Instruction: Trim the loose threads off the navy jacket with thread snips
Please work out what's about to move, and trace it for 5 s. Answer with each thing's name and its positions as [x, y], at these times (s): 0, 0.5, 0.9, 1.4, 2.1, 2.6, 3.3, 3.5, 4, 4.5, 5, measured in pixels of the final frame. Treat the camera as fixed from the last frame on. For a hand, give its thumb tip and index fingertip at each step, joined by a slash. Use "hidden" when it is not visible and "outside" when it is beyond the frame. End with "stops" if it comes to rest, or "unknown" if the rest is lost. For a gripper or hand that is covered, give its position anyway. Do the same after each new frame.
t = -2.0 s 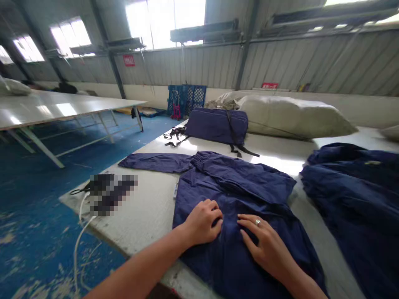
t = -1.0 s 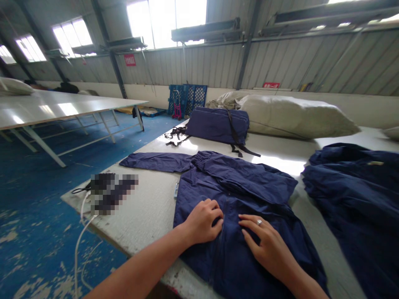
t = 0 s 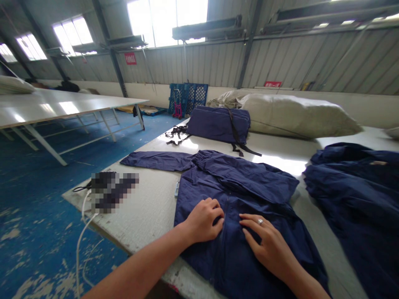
thread snips: [177, 189] [177, 189] [177, 189] [177, 189] [177, 189] [177, 189] [177, 189] [177, 189] [178, 187] [178, 185] [169, 195]
left hand: [224, 221]/[224, 221] [224, 220]/[224, 220] [224, 221]/[224, 220] [224, 221]/[224, 220] [223, 219]/[223, 221] [221, 217]/[224, 221] [221, 218]/[224, 220] [221, 218]/[224, 220] [191, 189]/[195, 188] [181, 193]/[178, 192] [171, 200]/[168, 194]

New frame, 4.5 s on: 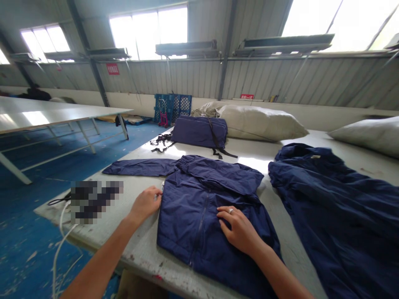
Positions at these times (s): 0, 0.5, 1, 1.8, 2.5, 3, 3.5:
navy zip jacket: [209, 205] [209, 205] [209, 205] [209, 205] [217, 208] [220, 214] [219, 216]
thread snips: [163, 188] [154, 198] [164, 207] [207, 280] [248, 285] [267, 298] outside
left hand: [165, 195]/[163, 194] [155, 203]/[152, 197] [160, 211]/[162, 206] [172, 255]/[180, 245] [166, 220]/[160, 209] [146, 230]/[147, 222] [148, 250]/[147, 236]
right hand: [222, 220]/[215, 217] [221, 223]/[215, 219] [210, 244]/[204, 237] [207, 267]/[201, 257] [241, 262]/[230, 254] [258, 280]/[246, 274] [203, 277]/[200, 273]

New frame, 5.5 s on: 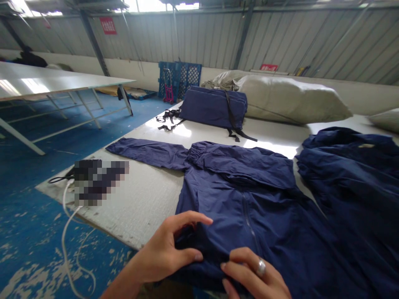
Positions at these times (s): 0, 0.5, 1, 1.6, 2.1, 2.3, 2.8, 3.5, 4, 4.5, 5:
thread snips: hidden [246, 268] [257, 277] [250, 255] [259, 257] [255, 268] [251, 280] [237, 231] [230, 238] [226, 239] [226, 238]
left hand: [202, 258]/[209, 224] [218, 238]/[219, 215] [218, 240]/[220, 238] [224, 256]/[215, 254] [221, 243]/[218, 237] [221, 241]/[218, 239] [225, 246]/[221, 243] [212, 230]/[215, 235] [214, 237]/[216, 237] stops

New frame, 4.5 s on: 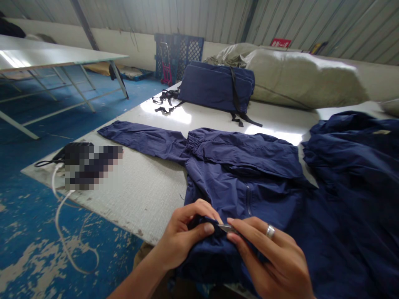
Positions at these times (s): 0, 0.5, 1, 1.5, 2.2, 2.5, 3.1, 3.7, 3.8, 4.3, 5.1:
left hand: [215, 228]/[218, 227] [215, 229]/[217, 228] [216, 228]/[218, 228] [215, 229]/[217, 229] [217, 230]/[218, 231] [216, 231]/[218, 233] [217, 231]/[218, 233] [217, 233]/[219, 234] [217, 233]/[219, 234] [218, 233]/[220, 234] [219, 236]/[219, 237]

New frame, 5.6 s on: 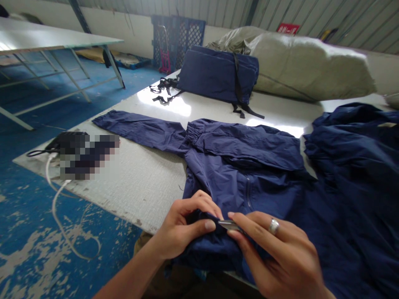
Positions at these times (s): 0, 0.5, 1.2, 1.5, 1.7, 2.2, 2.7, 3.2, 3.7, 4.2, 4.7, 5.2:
thread snips: [231, 225] [230, 225] [231, 226] [232, 225] [232, 225] [232, 227] [231, 228] [231, 228] [231, 229] [231, 229] [235, 235] [244, 230]
left hand: [219, 228]/[219, 227] [219, 228]/[219, 227] [220, 229]/[220, 228] [221, 229]/[220, 225] [222, 232]/[220, 227] [223, 234]/[220, 228] [224, 235]/[220, 229] [224, 235]/[220, 229] [223, 236]/[219, 229] [224, 237]/[220, 230] [225, 237]/[220, 232] [221, 230]/[220, 225]
right hand: [239, 228]/[229, 218] [240, 228]/[231, 220] [242, 228]/[234, 223] [241, 228]/[233, 222] [240, 230]/[233, 223] [240, 231]/[233, 225] [239, 230]/[231, 224] [237, 231]/[230, 224] [239, 231]/[230, 223] [237, 231]/[228, 224] [241, 233]/[233, 228] [241, 238]/[236, 224]

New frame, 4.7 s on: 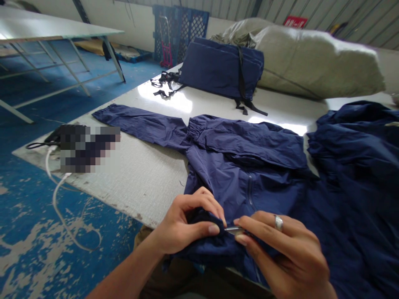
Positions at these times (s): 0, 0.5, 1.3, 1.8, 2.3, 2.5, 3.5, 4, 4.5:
navy zip jacket: [249, 186] [250, 187] [254, 195] [254, 197] [252, 192] stops
thread snips: [236, 231] [246, 226] [254, 273] outside [314, 260] [307, 250] [313, 236] [296, 223] [297, 226]
left hand: [227, 233]/[222, 228] [223, 226]/[222, 221] [186, 240]/[202, 238] [175, 243]/[182, 259] [193, 225]/[198, 228] [190, 224]/[196, 230] [200, 216]/[193, 230] [195, 198]/[192, 211] [194, 203]/[183, 222]
right hand: [243, 230]/[235, 224] [243, 234]/[238, 220] [247, 248]/[238, 245] [262, 266]/[263, 273] [284, 232]/[301, 244] [284, 228]/[295, 237] [277, 225]/[274, 223] [270, 220]/[267, 224] [274, 223]/[272, 230]

